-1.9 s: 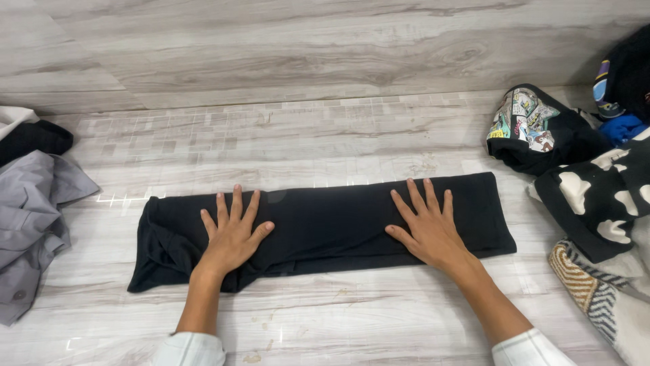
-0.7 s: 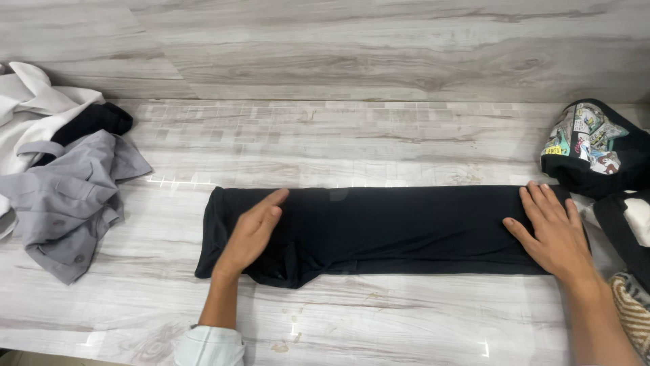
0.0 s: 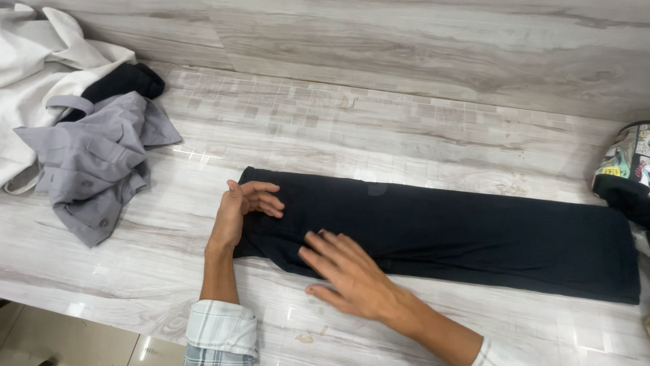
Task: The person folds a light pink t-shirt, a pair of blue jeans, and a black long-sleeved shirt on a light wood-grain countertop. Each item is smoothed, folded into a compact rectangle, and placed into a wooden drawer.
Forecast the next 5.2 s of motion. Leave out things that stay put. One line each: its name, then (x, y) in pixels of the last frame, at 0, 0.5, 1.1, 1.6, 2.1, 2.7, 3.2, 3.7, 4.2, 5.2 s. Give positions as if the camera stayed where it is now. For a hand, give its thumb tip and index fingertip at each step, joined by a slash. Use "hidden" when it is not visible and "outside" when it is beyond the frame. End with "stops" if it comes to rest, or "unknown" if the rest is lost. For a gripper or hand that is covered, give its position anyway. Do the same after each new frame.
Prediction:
black t-shirt with grey lettering: (432, 233) (428, 231) (433, 231) (439, 230) (435, 229) (432, 230) (433, 228) (430, 235) (414, 234) (394, 228)
left hand: (230, 181)/(277, 192) (229, 185)/(281, 198) (281, 208)/(278, 200) (276, 201)/(277, 191) (278, 202)/(278, 195) (278, 201)/(278, 195) (275, 201)/(278, 194) (316, 208)/(311, 185) (309, 206)/(290, 176) (489, 256)/(472, 202)
right hand: (311, 300)/(304, 266) (296, 322)/(291, 288) (348, 190)/(349, 170) (357, 205)/(372, 171) (366, 218)/(377, 185) (357, 183)/(360, 161) (368, 231)/(367, 198) (338, 231)/(343, 194) (464, 228)/(482, 194) (636, 224)/(615, 211)

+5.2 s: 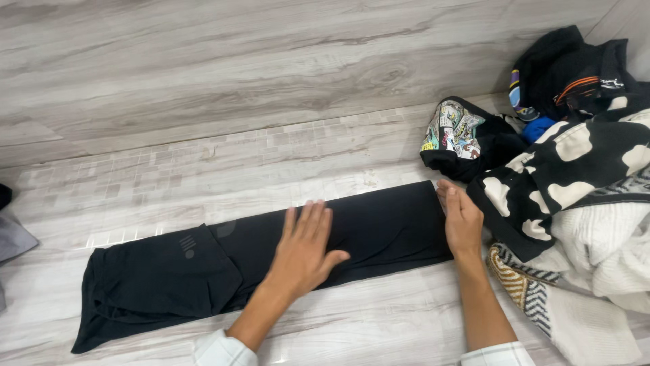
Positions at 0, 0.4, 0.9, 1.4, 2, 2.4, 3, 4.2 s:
black t-shirt with grey lettering: (269, 256) (277, 253) (277, 254) (267, 255) (222, 273) (221, 271) (226, 269) (272, 249)
left hand: (349, 253)/(329, 211) (445, 250)/(435, 218) (421, 246)/(407, 214) (226, 223)/(246, 204) (198, 229)/(230, 209) (246, 244)/(246, 213) (268, 250)/(260, 226) (174, 229)/(201, 219)
right hand: (452, 188)/(441, 181) (472, 184)/(453, 177) (439, 200)/(438, 176) (423, 207)/(437, 170) (254, 247)/(252, 215) (268, 246)/(263, 217) (311, 236)/(321, 208) (300, 224)/(312, 206)

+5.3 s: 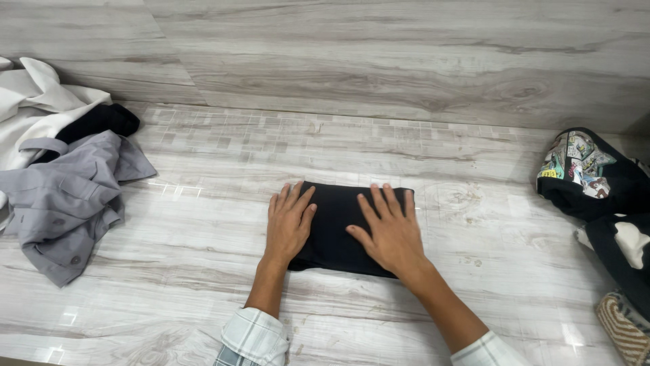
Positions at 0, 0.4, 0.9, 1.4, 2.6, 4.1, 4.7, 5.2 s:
black t-shirt with grey lettering: (345, 228) (354, 230) (433, 163) (406, 211) (405, 235) (404, 212) (398, 219) (402, 220)
left hand: (315, 204)/(312, 189) (315, 202)/(306, 182) (309, 197)/(296, 176) (316, 203)/(308, 184) (385, 203)/(376, 192) (376, 187)/(362, 176) (397, 199)/(389, 181) (398, 201)/(396, 184)
right hand: (349, 230)/(360, 199) (394, 231)/(419, 215) (454, 172)/(465, 157) (394, 267)/(391, 243) (430, 212)/(438, 199) (438, 192)/(461, 174) (405, 207)/(405, 188) (410, 209)/(409, 193)

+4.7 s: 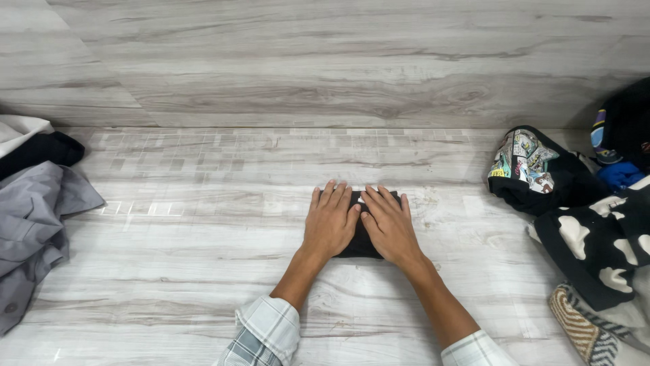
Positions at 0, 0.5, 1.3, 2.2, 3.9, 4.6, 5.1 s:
black t-shirt with grey lettering: (360, 226) (363, 226) (420, 276) outside hidden hidden hidden
black t-shirt with comic print: (536, 171) (536, 171) (536, 171) (536, 171) (536, 171) (536, 171) (513, 172)
left hand: (357, 205)/(348, 188) (357, 208)/(355, 191) (424, 226)/(421, 218) outside (548, 280)/(554, 294) (427, 238)/(430, 245) (429, 243)/(429, 250)
right hand: (365, 213)/(365, 194) (370, 215)/(369, 198) (427, 261)/(439, 253) outside unknown

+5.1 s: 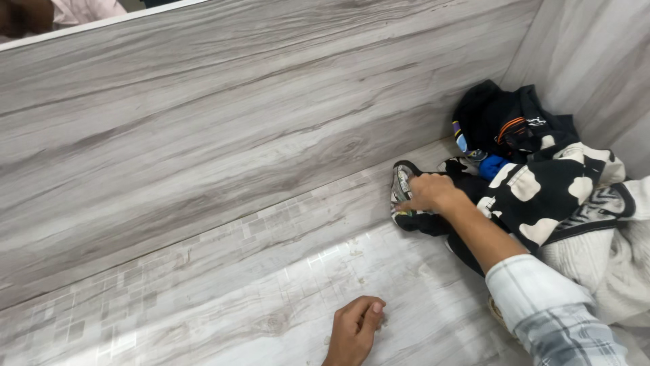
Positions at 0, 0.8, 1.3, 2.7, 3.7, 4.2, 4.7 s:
black t-shirt with comic print: (421, 200) (287, 309) (276, 266) (304, 319) (320, 309) (411, 251) (471, 348)
left hand: (377, 301)/(381, 305) (232, 275)/(256, 282) (89, 273)/(83, 265) (205, 337)/(199, 327) outside (274, 233)/(278, 229) (392, 356)/(382, 332)
right hand: (397, 203)/(416, 191) (305, 330)/(307, 300) (374, 202)/(375, 184) outside (367, 274)/(363, 264) unknown

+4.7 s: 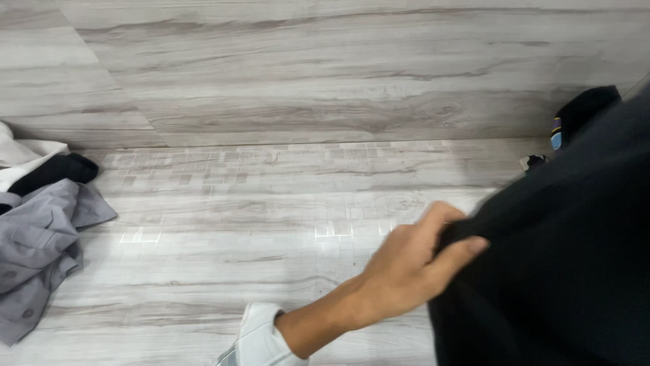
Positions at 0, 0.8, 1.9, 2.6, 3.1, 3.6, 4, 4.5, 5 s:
black t-shirt with comic print: (559, 264) (327, 257) (348, 326) (351, 230) (366, 246) (364, 249) (372, 236) (378, 229) (372, 231)
left hand: (479, 249)/(467, 238) (308, 230)/(292, 206) (244, 263)/(237, 266) (301, 209)/(281, 184) (301, 216)/(292, 191) (304, 209)/(287, 188) (312, 191)/(295, 170) (309, 183)/(294, 176) (321, 228)/(303, 201)
right hand: (586, 34)/outside (351, 336)/(344, 296) outside/(536, 340) (409, 228)/(415, 200) (422, 274)/(438, 244) (419, 218)/(426, 200) (432, 186)/(443, 165) (444, 183)/(453, 181) (398, 237)/(409, 210)

